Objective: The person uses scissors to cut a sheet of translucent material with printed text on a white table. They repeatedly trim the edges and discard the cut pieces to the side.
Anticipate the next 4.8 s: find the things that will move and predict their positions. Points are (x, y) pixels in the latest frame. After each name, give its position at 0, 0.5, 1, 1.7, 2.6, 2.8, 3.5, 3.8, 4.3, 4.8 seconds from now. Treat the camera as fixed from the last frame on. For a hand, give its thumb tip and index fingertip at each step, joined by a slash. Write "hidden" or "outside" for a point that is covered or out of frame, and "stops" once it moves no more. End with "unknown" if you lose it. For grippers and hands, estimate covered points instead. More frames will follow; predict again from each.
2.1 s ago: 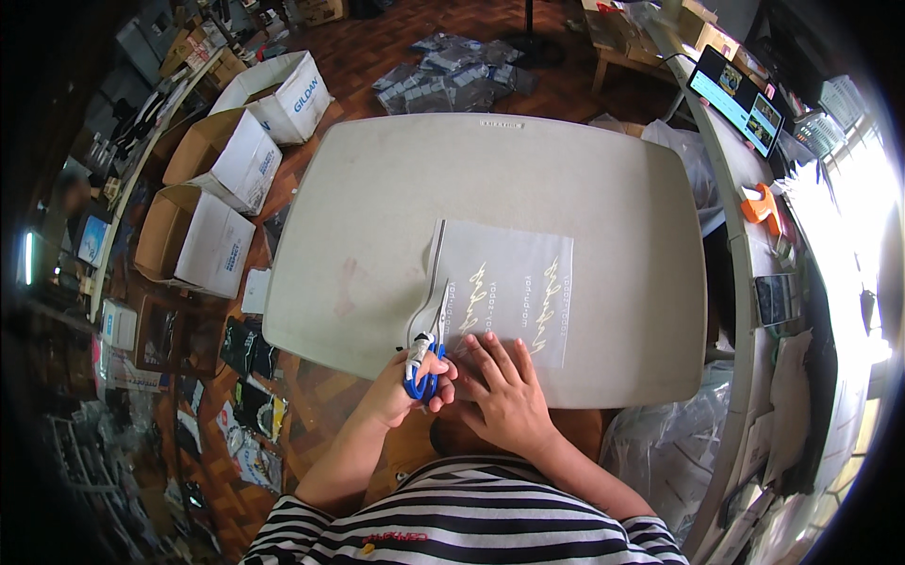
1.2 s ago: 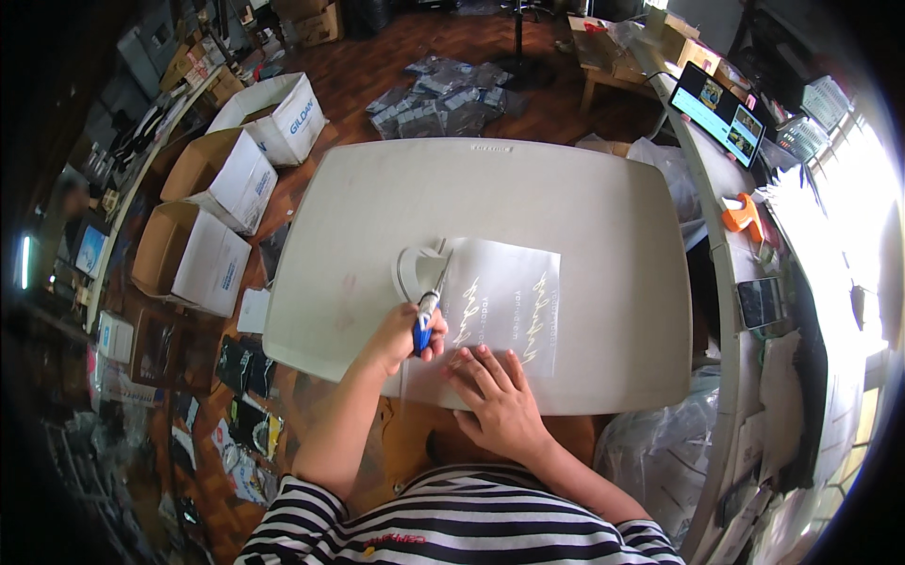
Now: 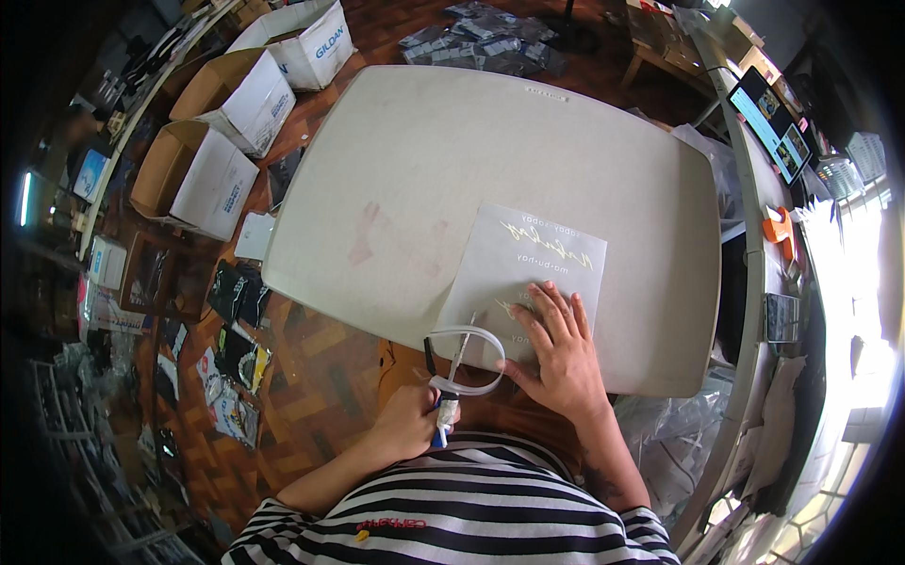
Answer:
blue-handled scissors: (448, 395) (448, 390) (460, 325) (474, 290) (466, 274) (453, 344) (457, 404) (464, 395) stops
translucent sheet with gold script: (523, 290) (522, 283) (531, 286) (539, 289) (556, 281) (550, 296) (537, 288) stops
long dark-lined film strip: (467, 357) (475, 358) (475, 297) (422, 209) stops
left hand: (453, 410)/(451, 418) (454, 397)/(454, 409) (477, 334)/(475, 350) (493, 306)/(492, 321) (482, 298)/(476, 313) (465, 376)/(463, 383) (460, 427)/(447, 438) (467, 416)/(457, 431) (471, 413)/(463, 426) (471, 418)/(462, 423)
right hand: (505, 359)/(519, 307) (488, 383)/(482, 325) (482, 381)/(484, 331) (487, 382)/(493, 331) (528, 361)/(541, 318) (520, 364)/(541, 316) (538, 350)/(530, 328) (538, 346)/(532, 323) (541, 357)/(522, 335) (532, 363)/(519, 340)

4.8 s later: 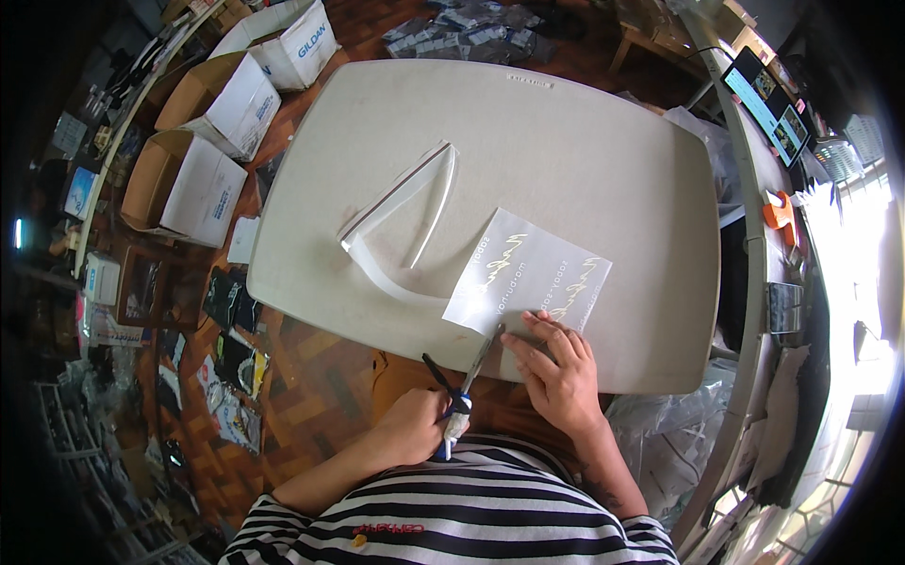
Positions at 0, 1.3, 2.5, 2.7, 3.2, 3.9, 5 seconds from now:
blue-handled scissors: (461, 398) (484, 351) (436, 362) (414, 374) (438, 408) (450, 399) (411, 343)
translucent sheet with gold script: (527, 282) (522, 285) (636, 292) stops
small translucent printed piece: hidden hidden (528, 158) (516, 224) (537, 342) (522, 334) (535, 369)
left hand: (465, 421)/(457, 426) (491, 369)/(482, 390) (453, 391)/(458, 395) (426, 401)/(429, 410) (442, 429)/(441, 437) (457, 418)/(443, 422) (412, 371)/(422, 387)
right hand: (525, 362)/(511, 340) (511, 377)/(505, 347) (509, 185)/(523, 164) (500, 262)/(510, 238) (490, 370)/(498, 334) (486, 378)/(488, 337) (531, 398)/(511, 377)

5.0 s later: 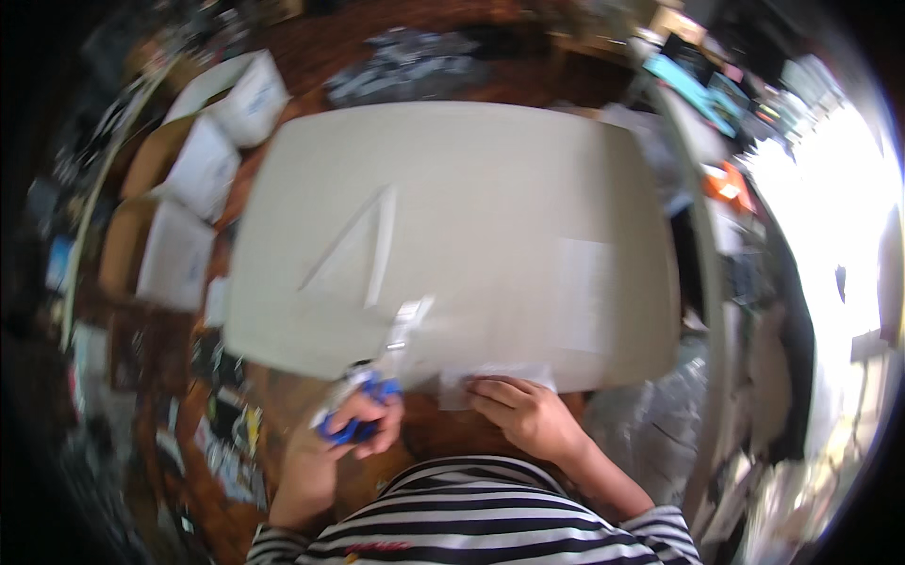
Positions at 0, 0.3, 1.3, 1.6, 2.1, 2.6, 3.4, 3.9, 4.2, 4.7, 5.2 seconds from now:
blue-handled scissors: (368, 381) (342, 351) (261, 390) (366, 369) (426, 425) (405, 458) (424, 440) (416, 429) (413, 412) (411, 383) (418, 320)
translucent sheet with gold script: (583, 294) (583, 294) (583, 294) (583, 294) (538, 290) (450, 320) (450, 318) (447, 318) (448, 323) (450, 322) (461, 316)
small translucent printed piece: (492, 386) (795, 326) hidden hidden hidden hidden hidden hidden hidden hidden hidden
long dark-lined film strip: (356, 243) (356, 243) (411, 358) hidden hidden hidden hidden hidden hidden hidden hidden
left hand: (372, 406)/(387, 419) (348, 382)/(348, 385) (271, 411)/(279, 406) (379, 393)/(388, 394) (440, 448)/(438, 450) (417, 481)/(415, 483) (425, 455)/(420, 462) (428, 442)/(425, 450) (425, 423)/(424, 437) (428, 398)/(426, 412) (435, 335)/(435, 351)
right hand: (495, 413)/(470, 397) (790, 352)/(792, 336) (433, 395)/(406, 376) (669, 455)/(687, 445) (514, 387)/(537, 326) (464, 377)/(451, 355) (470, 380)/(448, 362) (463, 385)/(445, 367) (461, 388)/(445, 369) stops

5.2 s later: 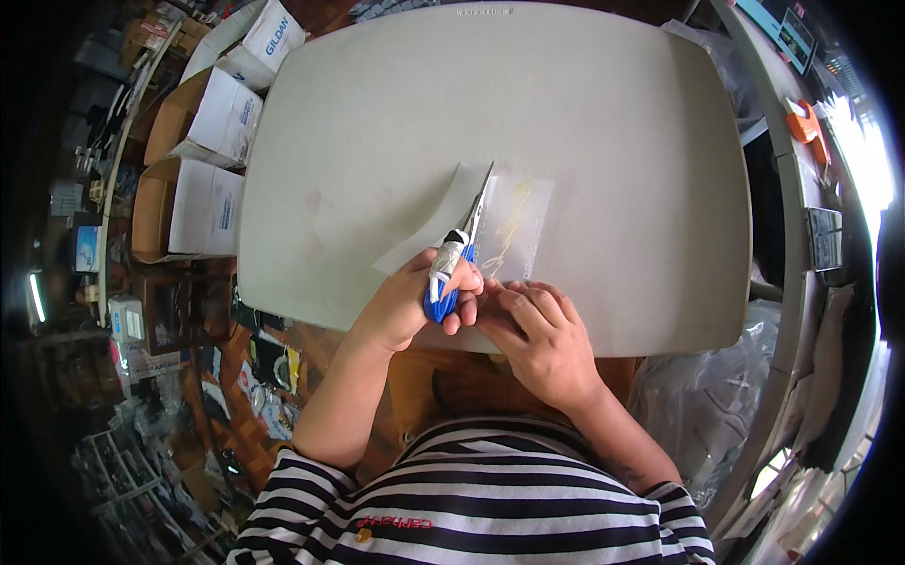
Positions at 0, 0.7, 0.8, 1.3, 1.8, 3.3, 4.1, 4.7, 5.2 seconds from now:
blue-handled scissors: (455, 251) (438, 404) (446, 403) (463, 391) (470, 383) (429, 331) (314, 299) (422, 280) (396, 329)
translucent sheet with gold script: (509, 247) (560, 299) (560, 298) (552, 294) (557, 298) (633, 335) hidden hidden hidden
plain translucent film strip: (428, 226) (428, 226) (428, 226) (428, 226) (428, 226) (428, 226) (448, 192) (712, 424) hidden
left hand: (475, 271)/(475, 290) (445, 425)/(432, 430) (448, 428)/(447, 428) (476, 412)/(463, 420) (473, 408)/(467, 407) (421, 374)/(431, 382) (315, 349)/(342, 351) (430, 303)/(435, 300) (393, 359)/(383, 352)
right hand: (504, 342)/(486, 318) (525, 323)/(523, 286) (525, 317)/(525, 283) (517, 320)/(521, 281) (520, 324)/(519, 289) (657, 371)/(656, 339) (381, 279)/(362, 226) (691, 447)/(703, 425) (868, 313)/(873, 312)

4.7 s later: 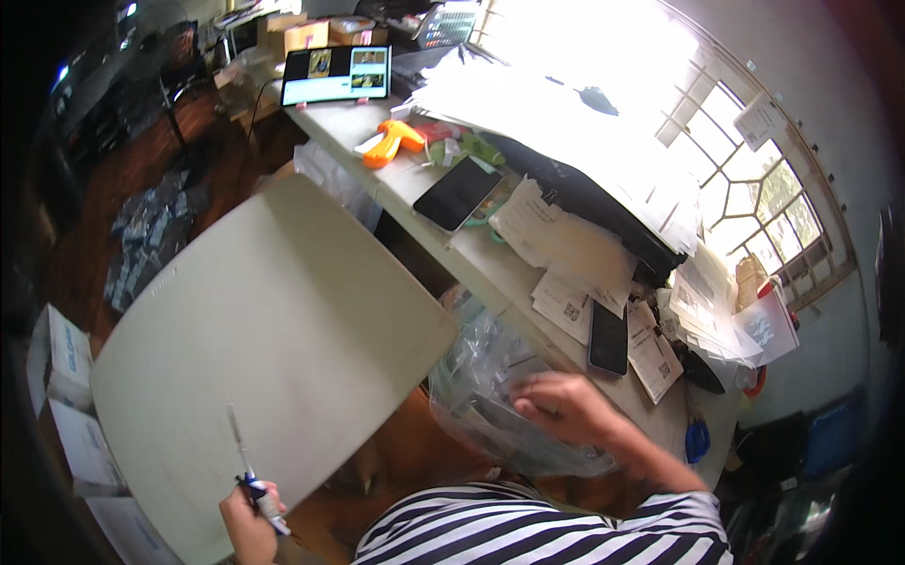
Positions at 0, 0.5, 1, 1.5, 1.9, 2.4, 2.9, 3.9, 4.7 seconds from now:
blue-handled scissors: (252, 483) (264, 520) (263, 494) (210, 525) (223, 544) (324, 553) (339, 531) (342, 525) (296, 495)
long film sheet with colored prints: hidden hidden hidden (290, 322) (231, 390) (222, 419) (226, 451) stops
left hand: (267, 492)/(270, 489) (278, 538)/(274, 539) (274, 511)/(274, 507) (231, 525)/(220, 518) (237, 535)/(230, 531) (338, 560)/(333, 556) (360, 540)/(349, 546) (355, 529)/(365, 540) (312, 499)/(322, 505)
right hand: (521, 413)/(516, 392) (588, 156)/(596, 148) (556, 96)/(557, 101) (258, 434)/(248, 418) (318, 403)/(301, 390) (342, 410)/(317, 389) (324, 464)/(293, 446) (327, 487)/(297, 463) (338, 494)/(297, 473)

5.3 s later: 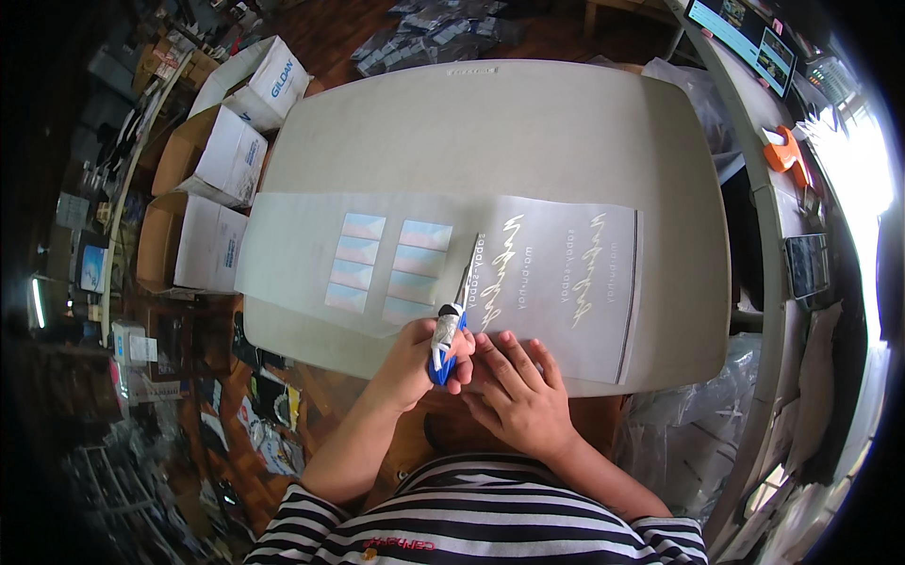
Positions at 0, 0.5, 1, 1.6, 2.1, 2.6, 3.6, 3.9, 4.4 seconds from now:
blue-handled scissors: (451, 319) (461, 290) (421, 446) (446, 444) (463, 422) (463, 417) (445, 284) (432, 354) (451, 422)
long film sheet with colored prints: (403, 268) (360, 216) stops
gold script sheet with dark edge: hidden (578, 286) (545, 292) (547, 285) (551, 287) (559, 290) (550, 290) (563, 276) (530, 294)
thin curled film strip: hidden hidden hidden hidden hidden hidden (449, 223) (443, 269) (476, 379)
left hand: (469, 339)/(469, 349) (480, 308)/(483, 322) (427, 466)/(418, 465) (449, 461)/(432, 458) (466, 443)/(463, 444) (469, 436)/(464, 446) (468, 303)/(465, 318) (450, 374)/(450, 382) (452, 440)/(443, 438)
right hand: (472, 396)/(478, 367) (503, 402)/(507, 374) (522, 369)/(528, 324) (536, 356)/(545, 313) (528, 369)/(540, 314) (491, 399)/(488, 356) (494, 401)/(492, 363) (542, 380)/(560, 335) (487, 402)/(488, 348)

